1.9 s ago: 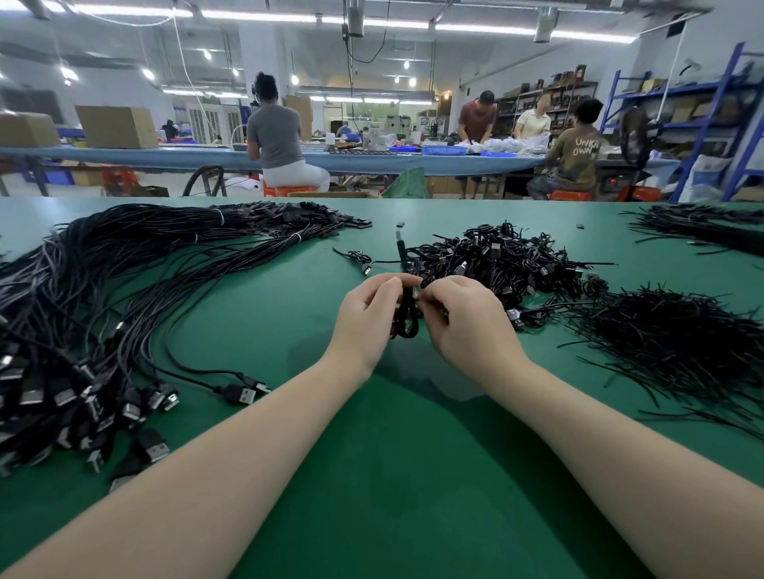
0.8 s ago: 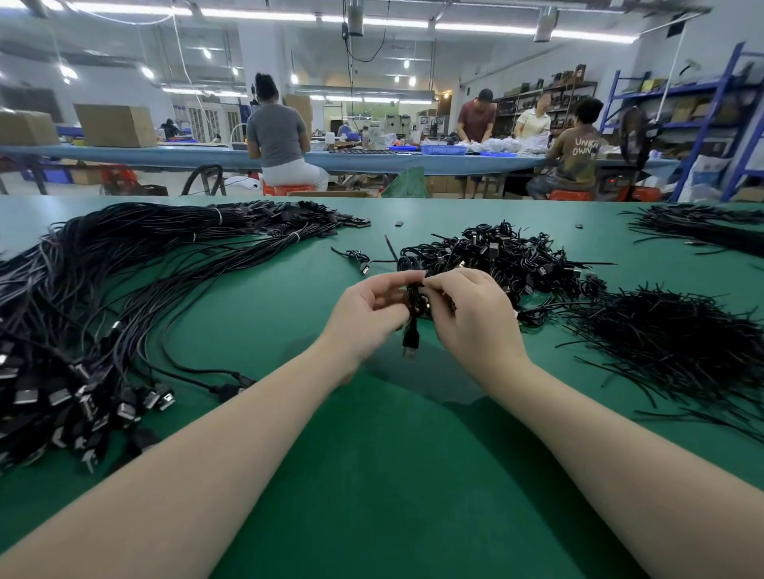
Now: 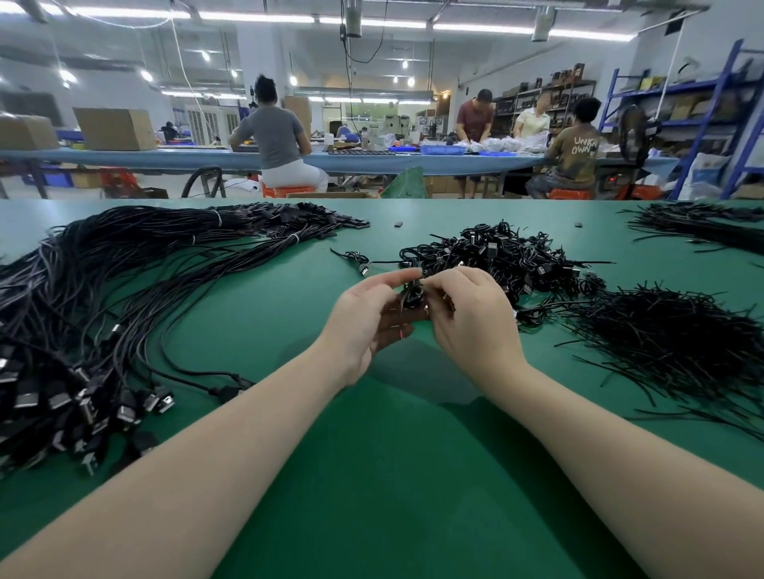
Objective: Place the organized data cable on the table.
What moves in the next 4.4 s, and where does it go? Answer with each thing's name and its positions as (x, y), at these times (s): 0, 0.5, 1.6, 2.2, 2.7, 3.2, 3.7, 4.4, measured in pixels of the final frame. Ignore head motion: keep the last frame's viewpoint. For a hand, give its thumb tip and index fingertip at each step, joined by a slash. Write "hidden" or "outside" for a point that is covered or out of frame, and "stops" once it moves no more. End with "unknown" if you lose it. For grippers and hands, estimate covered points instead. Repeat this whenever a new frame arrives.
black USB data cable: (413, 296) (399, 308) hidden hidden hidden hidden hidden hidden
black USB data cable: hidden hidden hidden (28, 227) (302, 320) (421, 246) (350, 257) (380, 270)
left hand: (398, 301)/(424, 273) (402, 276)/(405, 286) (120, 314)/(118, 313) (26, 239)/(18, 255) (405, 242)/(402, 260) (354, 260)/(362, 258) (324, 180)/(349, 194) (409, 243)/(418, 294)
right hand: (434, 287)/(432, 288) (425, 292)/(425, 298) (366, 336)/(360, 332) (365, 334)/(358, 331) (386, 266)/(405, 196) (464, 227)/(477, 248) (356, 276)/(361, 311) (403, 234)/(415, 267)

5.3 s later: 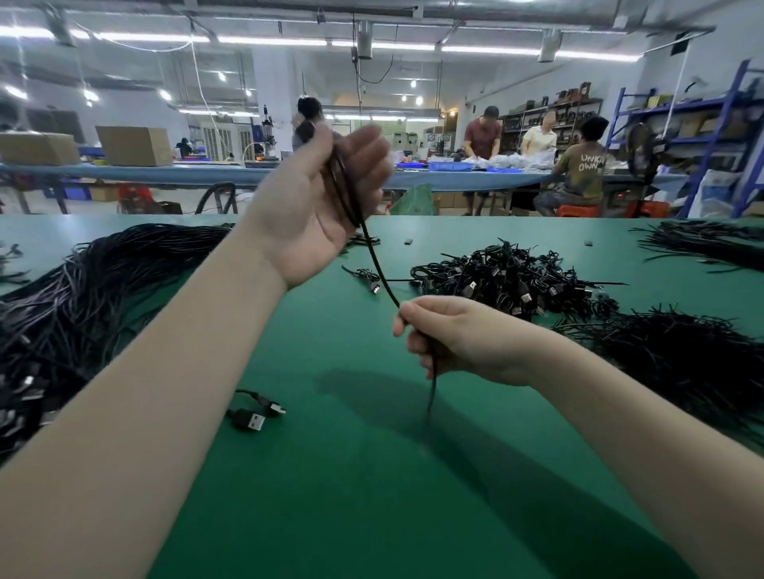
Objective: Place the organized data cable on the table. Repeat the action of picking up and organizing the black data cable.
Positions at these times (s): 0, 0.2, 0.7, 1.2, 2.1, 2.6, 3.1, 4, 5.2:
black USB data cable: (351, 203) (385, 265) (381, 240) (409, 301) (416, 310) (430, 338) (440, 323) (411, 311) (406, 333)
left hand: (336, 130)/(389, 136) (413, 233)/(417, 280) (378, 185)/(400, 193) (419, 256)/(437, 275) (422, 274)/(447, 294) (404, 347)/(418, 330) (419, 365)/(425, 360) (407, 320)/(390, 345) (382, 339)/(385, 341)
right hand: (396, 306)/(399, 336) (427, 280)/(436, 314) (405, 288)/(396, 314) (422, 302)/(421, 312) (406, 315)/(417, 335) (428, 346)/(442, 355) (463, 333)/(457, 331) (657, 339)/(677, 335) (406, 329)/(413, 324)

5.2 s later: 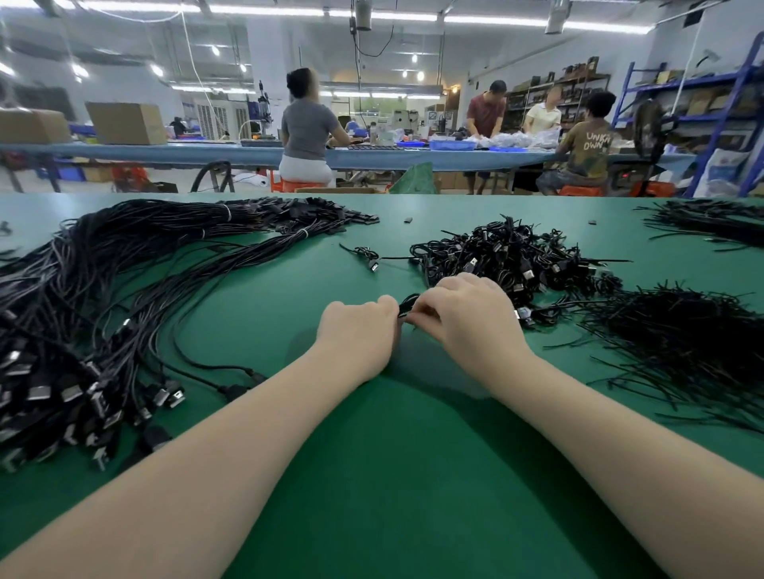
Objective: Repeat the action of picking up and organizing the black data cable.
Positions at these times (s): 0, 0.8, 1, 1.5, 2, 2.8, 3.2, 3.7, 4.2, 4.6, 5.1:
black USB data cable: (405, 310) (416, 281) (416, 282) (416, 287) (431, 304) (427, 298) (421, 295) (409, 307) (432, 295) (438, 296) (421, 301)
black twist tie: (403, 316) (424, 291) (422, 295) (417, 298) (439, 287) (437, 283) (428, 284) (419, 295) (438, 285) (446, 281) (424, 288)
left hand: (380, 317)/(383, 319) (416, 285)/(421, 305) (414, 284)/(417, 290) (408, 283)/(416, 293) (424, 274)/(435, 325) (435, 298)/(445, 278) (422, 271)/(426, 292) (414, 276)/(406, 275) (433, 306)/(431, 275) (436, 310)/(438, 290) (419, 282)/(420, 305)
right hand: (404, 305)/(412, 301) (415, 293)/(419, 304) (419, 294)/(419, 306) (416, 303)/(415, 309) (447, 284)/(448, 295) (453, 283)/(452, 288) (446, 284)/(445, 293) (434, 301)/(429, 296) (451, 286)/(445, 286) (457, 288)/(451, 284) (446, 291)/(438, 290)

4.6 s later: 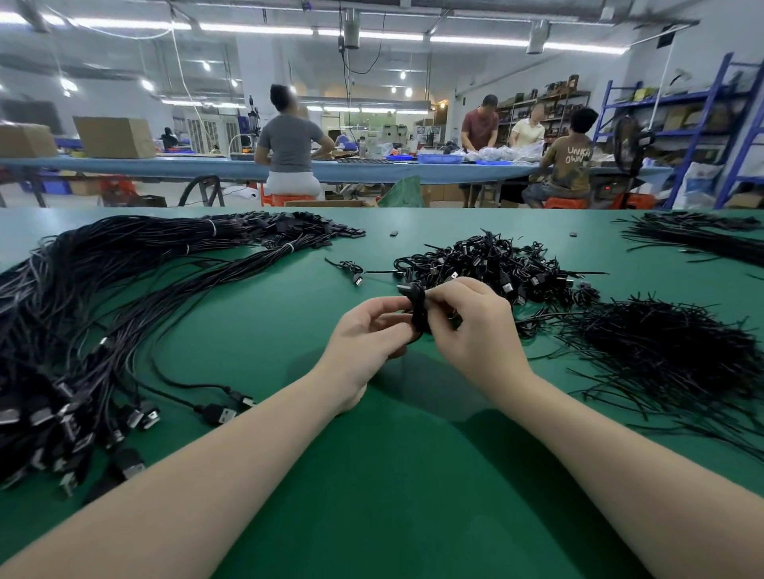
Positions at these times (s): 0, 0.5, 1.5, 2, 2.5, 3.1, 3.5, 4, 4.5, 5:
black USB data cable: (418, 310) (402, 316) (412, 315) (481, 237) (464, 239) stops
black twist tie: (424, 296) (403, 303) (413, 298) hidden hidden hidden hidden hidden hidden hidden
left hand: (415, 325)/(416, 305) (398, 298)/(399, 320) (408, 288)/(417, 322) (113, 303)/(107, 295) (96, 330)/(95, 328) (156, 297)/(154, 283) (160, 296)/(147, 274) (176, 284)/(154, 282) (172, 283)/(142, 294) unknown
right hand: (434, 302)/(429, 299) (424, 306)/(416, 305) (430, 300)/(423, 296) (415, 272)/(404, 248) (367, 351)/(358, 350) stops

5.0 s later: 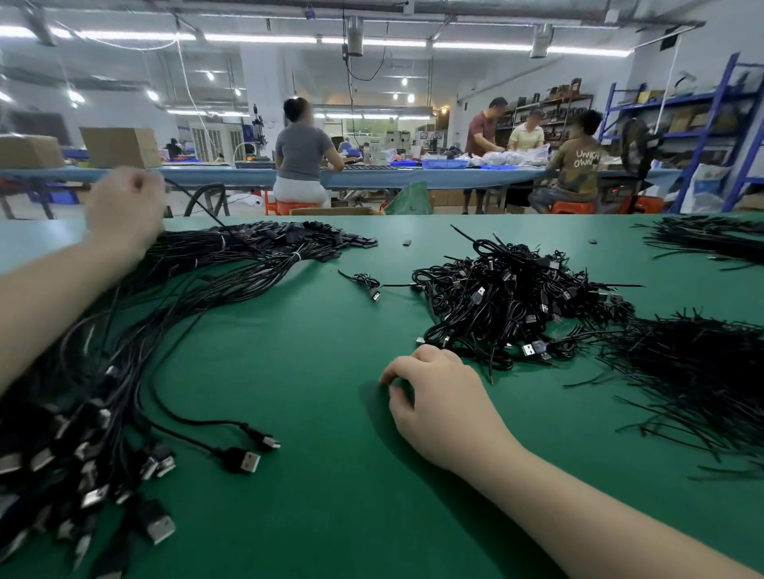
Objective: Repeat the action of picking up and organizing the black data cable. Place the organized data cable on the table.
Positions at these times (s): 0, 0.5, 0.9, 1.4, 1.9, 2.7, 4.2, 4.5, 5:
black USB data cable: hidden (224, 123) (364, 308) (542, 206) (479, 245) (419, 285) (410, 248) (410, 206) (413, 237)
right hand: (391, 377)/(380, 375) (389, 380)/(380, 347) (476, 205)/(494, 192) (638, 159)/(642, 201) (454, 237)/(432, 281) (442, 285)/(460, 310) (457, 237)/(438, 271) (435, 244)/(417, 273) (440, 257)/(418, 267)

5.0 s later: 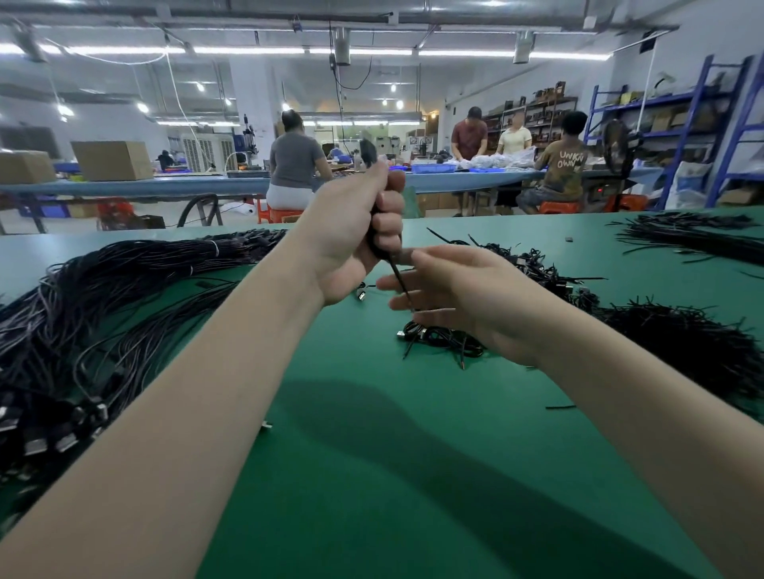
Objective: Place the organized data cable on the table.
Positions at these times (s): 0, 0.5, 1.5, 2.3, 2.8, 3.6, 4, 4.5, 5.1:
black USB data cable: (380, 239) (409, 257) (426, 338) (430, 323) (446, 334) (411, 313) (411, 312) (426, 330) (456, 331)
black twist tie: hidden hidden hidden hidden hidden (515, 339) (414, 306) (418, 321) (469, 323)
left hand: (385, 164)/(402, 181) (413, 202)/(428, 227) (423, 307)/(443, 321) (404, 318)/(410, 287) (422, 357)/(416, 353) (412, 318)/(412, 343) (420, 317)/(409, 340) (429, 331)/(416, 334) (450, 365)/(443, 367)
right hand: (404, 255)/(385, 264) (416, 260)/(407, 267) (406, 345)/(427, 359) (447, 333)/(458, 350) (467, 324)/(467, 325) (510, 336)/(513, 335) (412, 303)/(410, 300) (417, 315)/(419, 317) (462, 319)/(479, 326)

